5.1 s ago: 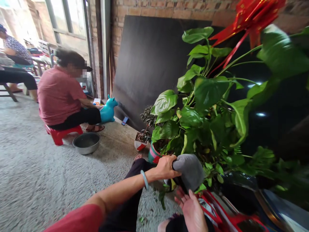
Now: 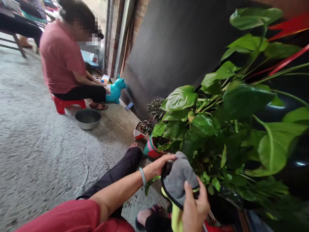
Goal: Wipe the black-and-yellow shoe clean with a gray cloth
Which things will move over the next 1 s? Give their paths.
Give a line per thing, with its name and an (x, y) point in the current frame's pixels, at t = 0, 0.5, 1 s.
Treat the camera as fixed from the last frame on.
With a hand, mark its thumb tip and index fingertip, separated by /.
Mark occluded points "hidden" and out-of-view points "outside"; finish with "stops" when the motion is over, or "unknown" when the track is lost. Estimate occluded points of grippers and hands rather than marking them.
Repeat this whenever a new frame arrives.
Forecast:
gray and yellow cloth with black trim: (180, 182) (184, 177) (205, 183)
left hand: (176, 156)/(179, 160) (179, 157)/(180, 154) (175, 157)/(177, 153)
right hand: (195, 180)/(201, 179) (180, 173)/(187, 173) (201, 177)/(208, 176)

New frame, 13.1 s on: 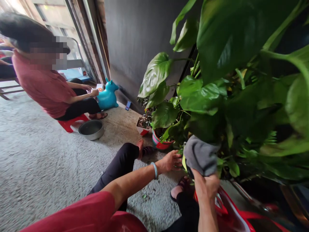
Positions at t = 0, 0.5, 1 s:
gray and yellow cloth with black trim: (200, 157) (193, 163) (185, 170)

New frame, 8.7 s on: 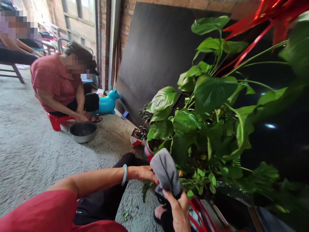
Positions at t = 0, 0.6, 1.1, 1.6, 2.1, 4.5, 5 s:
gray and yellow cloth with black trim: (167, 173) (171, 175) (169, 166) (172, 165) (171, 168) (173, 154) (162, 154)
left hand: (160, 187)/(166, 180) (172, 184)/(173, 175) (171, 171)/(170, 166) (174, 171)/(172, 165) (168, 174)/(167, 166) (175, 156)/(166, 154) (168, 154)/(162, 154)
right hand: (166, 187)/(170, 180) (169, 185)/(173, 181) (167, 203)/(167, 201) (169, 222)/(173, 217) (168, 214)/(170, 210) (185, 171)/(179, 169) (183, 169)/(178, 167)

